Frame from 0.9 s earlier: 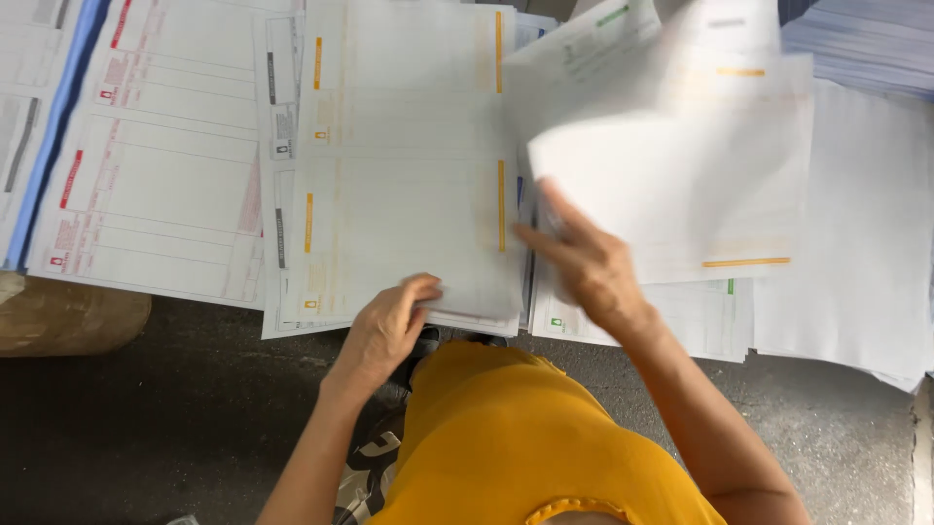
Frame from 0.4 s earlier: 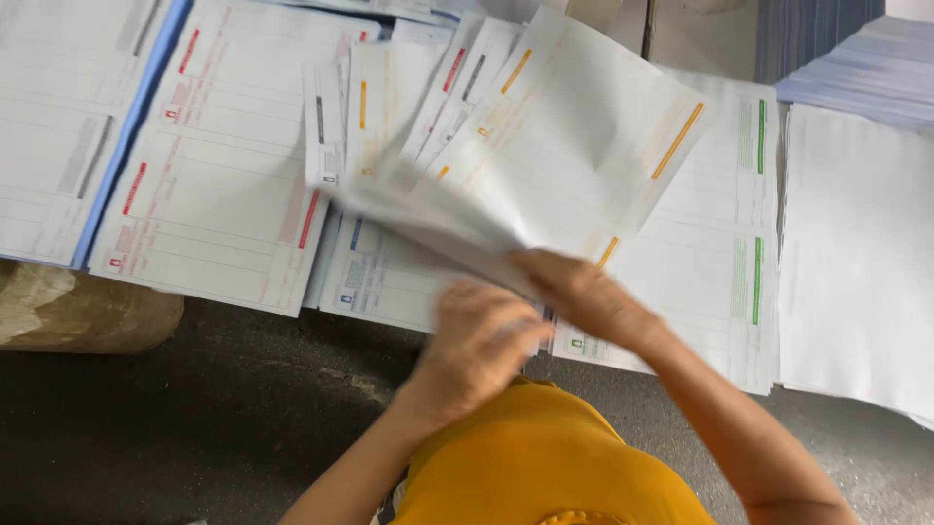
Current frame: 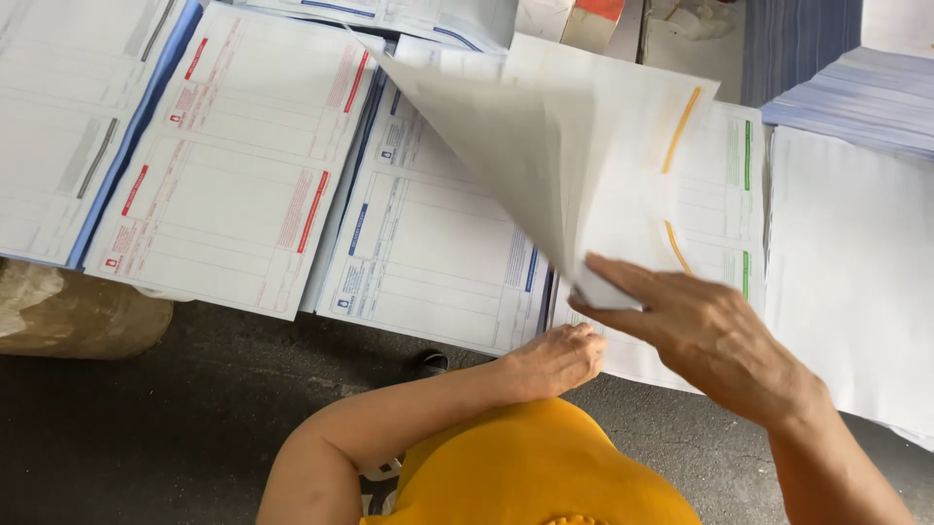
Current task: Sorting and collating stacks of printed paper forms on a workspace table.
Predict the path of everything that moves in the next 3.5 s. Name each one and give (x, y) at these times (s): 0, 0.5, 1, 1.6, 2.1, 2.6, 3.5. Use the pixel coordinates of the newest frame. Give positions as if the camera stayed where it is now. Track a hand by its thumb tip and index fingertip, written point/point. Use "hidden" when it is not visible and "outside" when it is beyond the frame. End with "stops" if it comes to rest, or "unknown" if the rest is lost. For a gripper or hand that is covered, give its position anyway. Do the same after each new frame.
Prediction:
bunch of collated printed forms: (562, 160) (628, 193) (682, 181) (757, 165) (740, 152) (751, 125) (657, 153)
left hand: (586, 355)/(586, 351) (644, 324)/(633, 316) (532, 110)/(405, 43) (547, 148)/(532, 82) (542, 74)/(540, 57) (518, 87)/(509, 25) (499, 129)/(404, 40)
right hand: (652, 297)/(589, 288) (704, 316)/(686, 279) unknown

